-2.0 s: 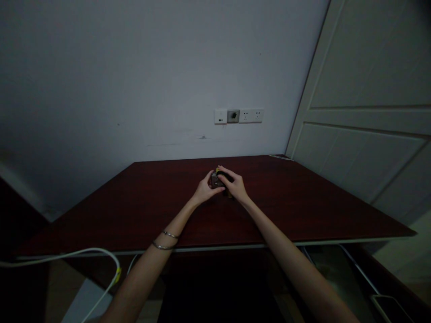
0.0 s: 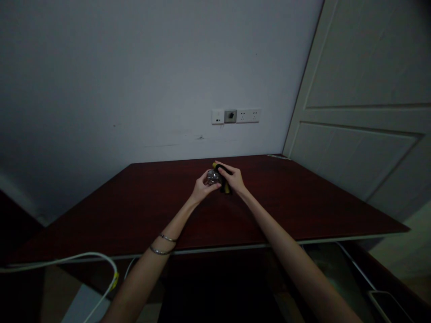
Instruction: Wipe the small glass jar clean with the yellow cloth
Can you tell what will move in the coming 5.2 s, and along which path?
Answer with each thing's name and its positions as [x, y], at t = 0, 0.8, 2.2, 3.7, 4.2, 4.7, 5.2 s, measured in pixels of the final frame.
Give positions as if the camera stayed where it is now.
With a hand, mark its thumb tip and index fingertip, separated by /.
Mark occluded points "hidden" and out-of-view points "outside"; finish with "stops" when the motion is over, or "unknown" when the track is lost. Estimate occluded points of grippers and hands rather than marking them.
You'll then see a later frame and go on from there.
yellow and black cloth: [222, 177] [214, 178] [223, 181] [222, 185] [224, 181] [219, 177] [213, 181]
right hand: [220, 168]/[216, 162] [212, 183]/[204, 179] [218, 180]/[217, 165] [221, 171]/[218, 168] [218, 172]/[214, 167] [213, 177]/[208, 171] [210, 185]/[203, 180]

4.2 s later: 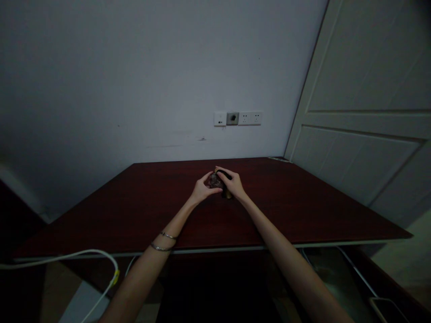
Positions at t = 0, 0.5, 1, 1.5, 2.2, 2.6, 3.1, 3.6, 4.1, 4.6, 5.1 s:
yellow and black cloth: [225, 183] [220, 179] [214, 183] [220, 180] [225, 184] [225, 183] [225, 187] [223, 187] [226, 188] [223, 189] [220, 179]
left hand: [221, 190]/[214, 172] [220, 189]/[213, 171] [217, 189]/[214, 174] [220, 189]/[214, 173] [221, 187]/[215, 174] [221, 189]/[215, 174] [218, 183]/[216, 175] [216, 179]/[217, 179] [218, 185]/[213, 173] [221, 187]/[217, 178] [221, 191]/[216, 174]
right hand: [219, 174]/[216, 168] [214, 178]/[209, 173] [211, 186]/[204, 181] [214, 182]/[210, 176] [220, 174]/[216, 168] [220, 174]/[216, 169] [222, 176]/[219, 170] [215, 190]/[217, 170] [219, 181]/[222, 170] [218, 181]/[219, 171] [218, 183]/[214, 174]

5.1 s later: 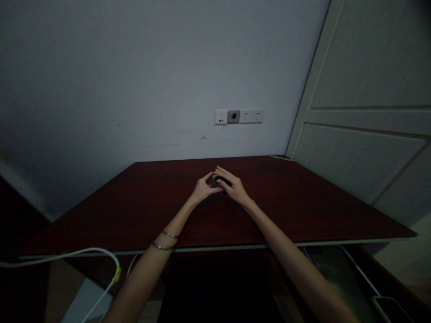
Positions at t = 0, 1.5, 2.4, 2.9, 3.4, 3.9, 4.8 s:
yellow and black cloth: [222, 178] [221, 177] [225, 181] [226, 182] [224, 182] [225, 184] [227, 186]
right hand: [220, 182]/[216, 172] [214, 179]/[209, 173] [220, 174]/[216, 167] [221, 175]/[216, 169] [218, 196]/[222, 164] [217, 193]/[223, 166] [220, 182]/[220, 173]

